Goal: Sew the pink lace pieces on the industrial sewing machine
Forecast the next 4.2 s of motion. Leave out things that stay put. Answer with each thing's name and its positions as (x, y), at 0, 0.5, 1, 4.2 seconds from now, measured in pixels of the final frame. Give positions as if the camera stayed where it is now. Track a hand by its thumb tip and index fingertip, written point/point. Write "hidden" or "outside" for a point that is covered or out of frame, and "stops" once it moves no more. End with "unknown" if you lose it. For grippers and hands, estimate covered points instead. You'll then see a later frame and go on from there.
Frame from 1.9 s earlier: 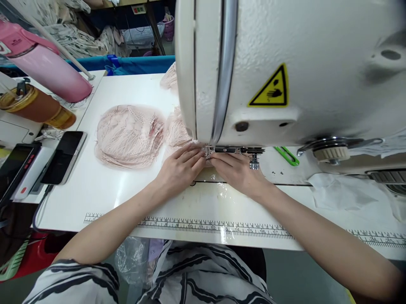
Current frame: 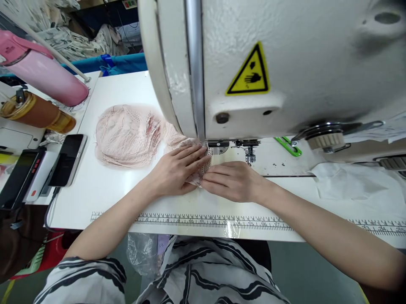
pink lace piece: (183, 142) (182, 141) (180, 140) (175, 134)
left hand: (199, 178)/(210, 157) (200, 175)/(210, 154) (202, 173)/(211, 152) (201, 162)/(210, 154)
right hand: (206, 181)/(205, 183) (208, 179)/(206, 181) (216, 167)/(212, 173) (217, 156)/(213, 150)

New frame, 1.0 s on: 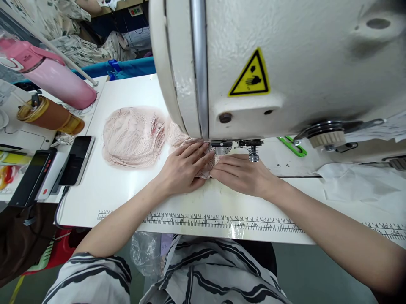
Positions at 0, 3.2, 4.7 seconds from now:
pink lace piece: (184, 141) (179, 135) (176, 131)
left hand: (205, 173)/(214, 152) (204, 162)/(213, 154) (207, 162)/(209, 145)
right hand: (220, 167)/(215, 173) (220, 156)/(216, 151) (221, 151)/(220, 146)

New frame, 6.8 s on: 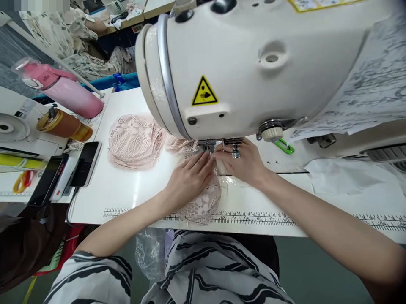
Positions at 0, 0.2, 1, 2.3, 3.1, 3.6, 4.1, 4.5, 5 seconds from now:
pink lace piece: (202, 194) (198, 187) (195, 182) (190, 174) (190, 159) (188, 155) (187, 153) (185, 151) (183, 149)
left hand: (212, 174)/(216, 160) (207, 167)/(211, 154) (206, 163)/(212, 152) (194, 209)/(195, 207) (203, 172)/(199, 178) (205, 182)/(204, 172) (208, 182)/(204, 171) (204, 173)/(208, 166) (203, 172)/(203, 167)

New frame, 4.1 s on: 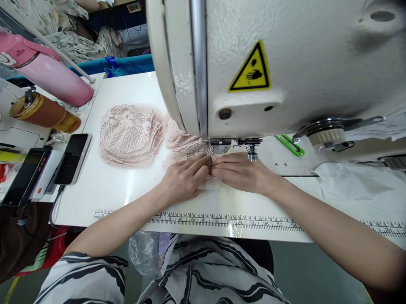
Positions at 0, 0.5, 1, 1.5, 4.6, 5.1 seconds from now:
pink lace piece: (192, 152) (190, 150) (188, 147) (185, 143) (183, 140) (182, 139)
left hand: (213, 184)/(208, 172) (209, 174)/(213, 166) (207, 173)/(207, 167) (198, 167)/(202, 163) (200, 167)/(209, 151) (203, 167)/(210, 150)
right hand: (218, 170)/(212, 175) (219, 168)/(214, 168) (217, 165)/(212, 169) (212, 165)/(205, 169) unknown

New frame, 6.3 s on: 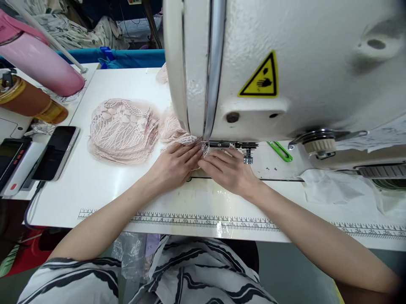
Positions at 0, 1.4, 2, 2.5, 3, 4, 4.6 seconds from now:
right hand: (210, 161)/(203, 164) (214, 162)/(205, 165) (221, 153)/(213, 156) (218, 156)/(211, 154) (210, 165)/(207, 158) (207, 163)/(208, 151) (209, 163)/(208, 151)

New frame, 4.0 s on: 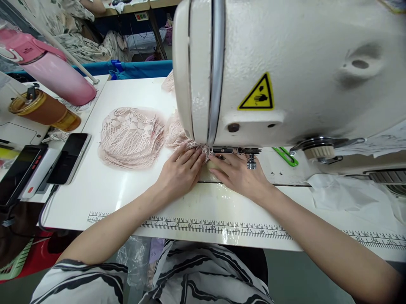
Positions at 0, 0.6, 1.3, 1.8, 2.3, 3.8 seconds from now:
pink lace piece: (178, 133) (179, 134) (179, 129) (175, 126) hidden hidden
pink lace piece: (131, 137) (131, 137) (131, 137) (131, 137) (131, 137) (197, 194)
left hand: (202, 166)/(206, 155) (203, 167)/(207, 154) (202, 163)/(207, 150) (198, 146)/(199, 144) unknown
right hand: (211, 167)/(212, 156) (213, 168)/(212, 156) (220, 164)/(213, 157) (220, 169)/(210, 172) (226, 163)/(217, 167) (226, 165)/(215, 169)

